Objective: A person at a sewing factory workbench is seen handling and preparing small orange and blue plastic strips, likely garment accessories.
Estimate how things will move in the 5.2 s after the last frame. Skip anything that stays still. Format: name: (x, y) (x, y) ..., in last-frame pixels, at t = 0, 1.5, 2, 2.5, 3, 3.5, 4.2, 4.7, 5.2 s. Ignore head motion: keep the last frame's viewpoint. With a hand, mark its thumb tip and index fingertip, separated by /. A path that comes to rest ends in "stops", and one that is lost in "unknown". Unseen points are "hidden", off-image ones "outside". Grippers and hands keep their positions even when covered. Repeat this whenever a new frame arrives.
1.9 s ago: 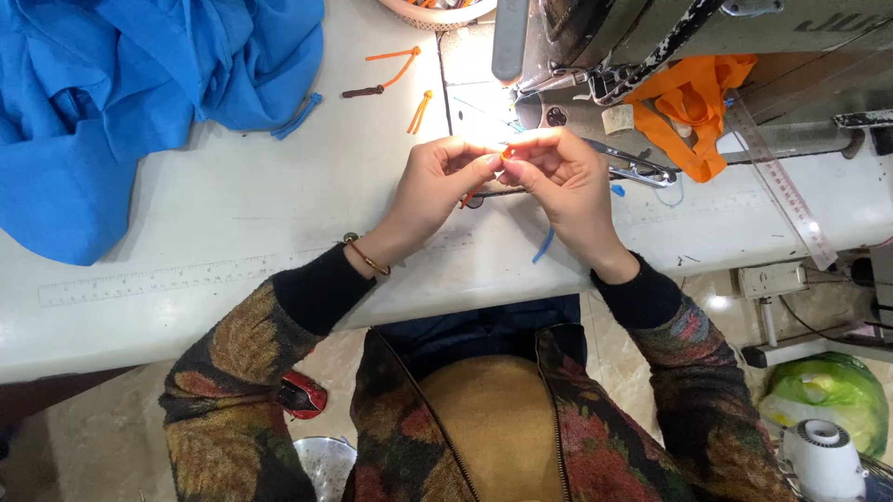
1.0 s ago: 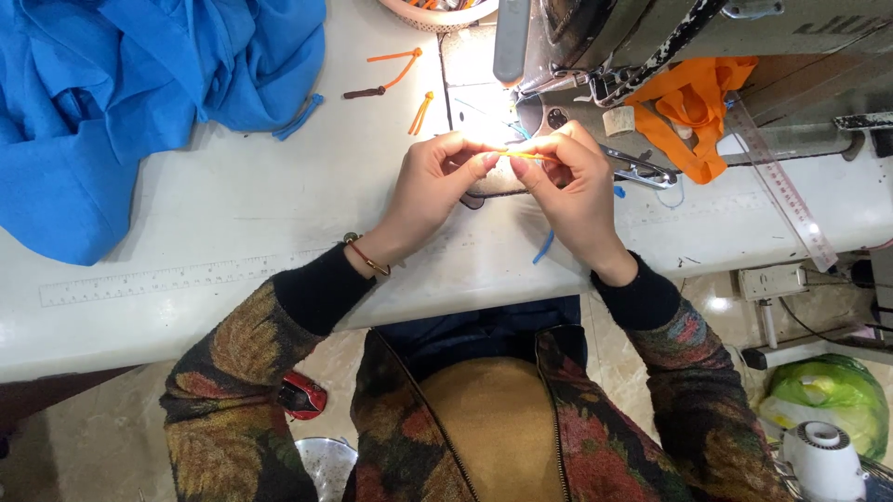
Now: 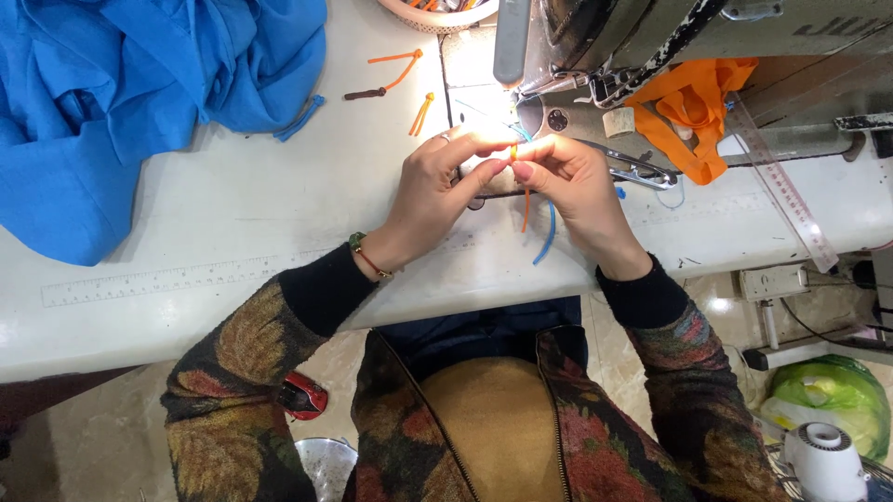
thin orange fabric cord: (513, 155) (508, 159) (503, 155) (495, 148) (497, 148) (494, 144) (494, 147) (509, 159) (511, 164)
left hand: (503, 162)/(512, 147) (511, 164)/(513, 161) (507, 165)/(508, 160) (502, 157)/(502, 151) (498, 153)/(497, 149) (503, 149)/(500, 147) (495, 147)/(490, 145) (510, 164)/(508, 156) (504, 166)/(508, 159)
right hand: (509, 164)/(509, 159) (499, 172)/(507, 158) (499, 174)/(508, 155) (518, 152)/(524, 153) (510, 159)/(508, 150) (530, 147)/(513, 135) (499, 182)/(498, 170) (492, 181)/(512, 172) (498, 178)/(522, 163)

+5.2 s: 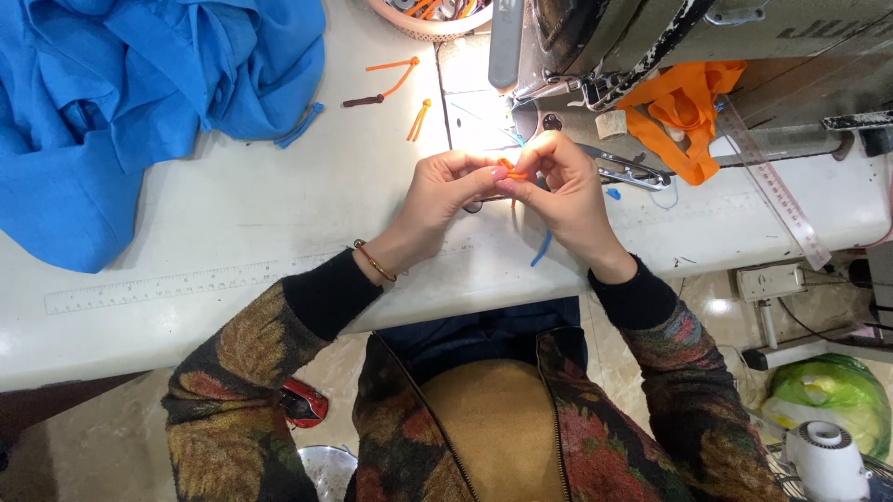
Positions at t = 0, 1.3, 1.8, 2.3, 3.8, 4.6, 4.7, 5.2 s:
thin orange fabric cord: (508, 169) (505, 163) (500, 156) (502, 160) (498, 163) (520, 169) (523, 173) (519, 187)
left hand: (500, 171)/(505, 164) (506, 171)/(510, 161) (495, 160)/(500, 158) (501, 167)/(504, 164) (496, 166)/(500, 164) (516, 179)/(517, 174) (512, 183)/(518, 181) (516, 196)/(515, 194)
right hand: (495, 183)/(519, 168) (511, 161)/(513, 156) (504, 178)/(498, 174) (503, 176)/(506, 173) (502, 165)/(503, 155) (518, 174)/(529, 166) (519, 180)/(531, 172) (523, 191)/(524, 185)

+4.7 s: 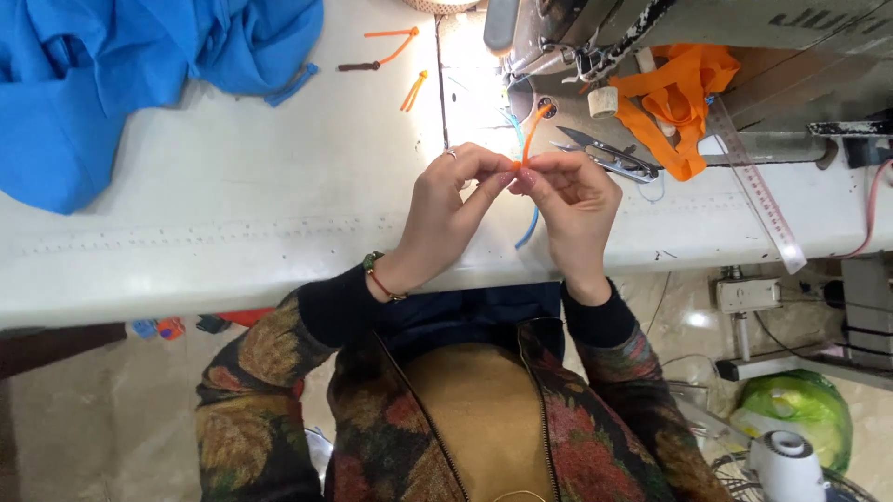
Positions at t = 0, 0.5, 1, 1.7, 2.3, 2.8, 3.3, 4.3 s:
thin orange fabric cord: (520, 163) (516, 177) (513, 171) (500, 167) (499, 172) stops
left hand: (510, 172)/(516, 170) (513, 185)/(511, 183) (507, 183)/(510, 174) (499, 174)/(503, 170) (503, 182)/(508, 179) (492, 182)/(494, 176) stops
right hand: (516, 170)/(529, 164) (520, 181)/(521, 175) (522, 169)/(513, 174) (513, 171)/(506, 161) (507, 172)/(501, 167) (498, 172)/(497, 166) (502, 176)/(500, 170) (507, 173)/(508, 161)

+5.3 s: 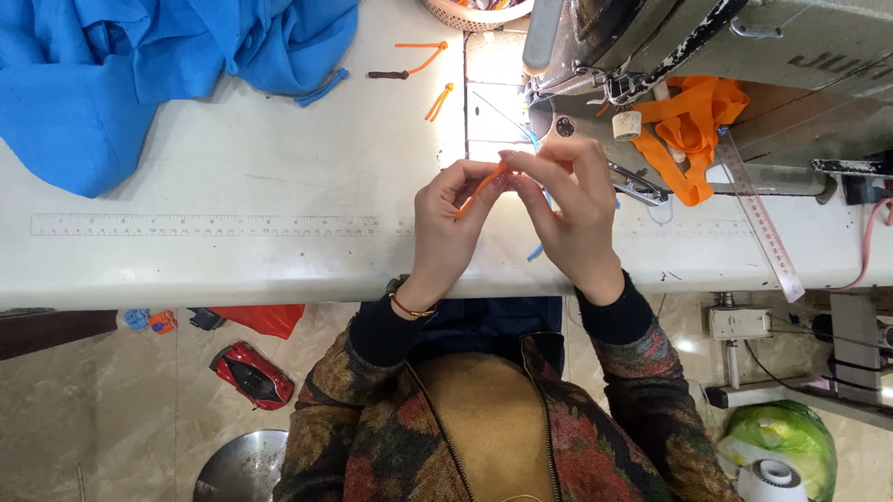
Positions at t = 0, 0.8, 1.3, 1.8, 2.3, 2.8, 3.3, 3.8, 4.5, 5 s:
right hand: (516, 166)/(509, 152) (507, 180)/(523, 175) (503, 184)/(508, 191) (512, 184)/(506, 173) (512, 187)/(525, 158) (521, 167)/(524, 161) (513, 171)/(512, 165) (520, 177)/(526, 162) (519, 170)/(526, 171) (518, 173)/(519, 169)

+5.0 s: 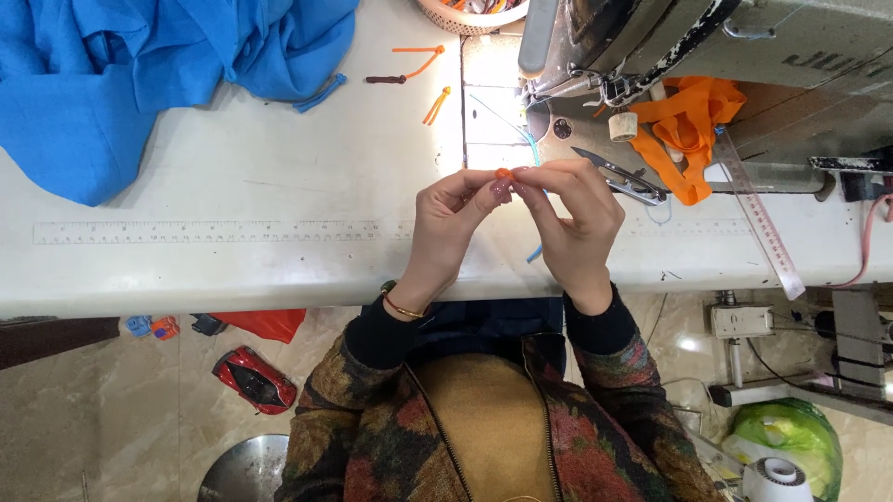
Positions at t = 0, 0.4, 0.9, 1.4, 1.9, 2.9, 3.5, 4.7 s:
thin orange fabric cord: (504, 174) (503, 181) (508, 181) (509, 181) (509, 189) (500, 197) (500, 188) (500, 188)
left hand: (504, 183)/(513, 174) (505, 190)/(513, 176) (503, 188)/(510, 177) (506, 188)/(509, 175) (508, 195)/(510, 186) (504, 205)/(510, 198) (504, 195)/(504, 185) (498, 192)/(507, 193)

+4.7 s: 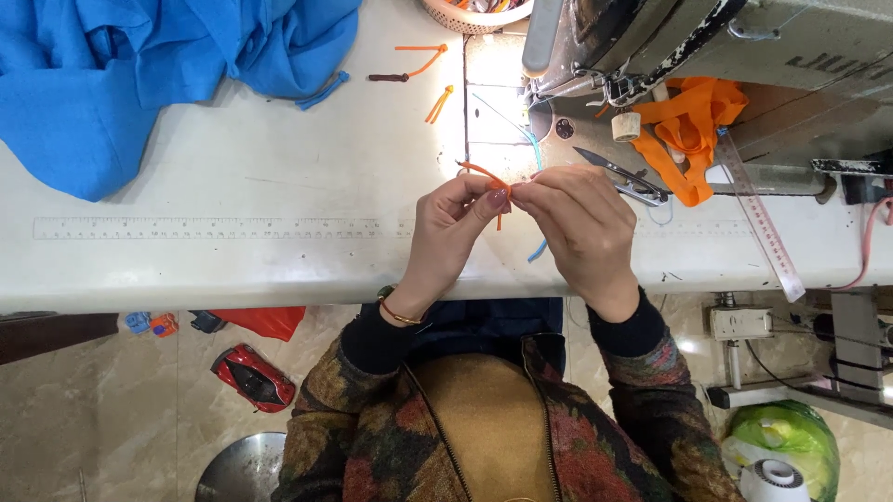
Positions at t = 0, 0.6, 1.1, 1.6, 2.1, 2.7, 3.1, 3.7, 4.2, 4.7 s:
thin orange fabric cord: (502, 187) (501, 184) (501, 185) (504, 154) (502, 144) (508, 147) stops
left hand: (501, 191)/(509, 192) (499, 185)/(508, 189) (501, 190)/(504, 189) (504, 164)/(508, 157) (506, 151)/(508, 147) (510, 159)/(510, 154) (508, 153)/(512, 153) (509, 155)/(517, 151) (513, 150)/(516, 152) (514, 157)/(515, 157)
right hand: (518, 189)/(516, 187) (516, 183)/(513, 184) (513, 188)/(511, 187) (522, 151)/(519, 152) (519, 147)/(516, 146) (526, 147)/(529, 146) (518, 143)/(511, 146) (522, 160)/(507, 162) (521, 153)/(522, 149) (519, 157)/(523, 156)

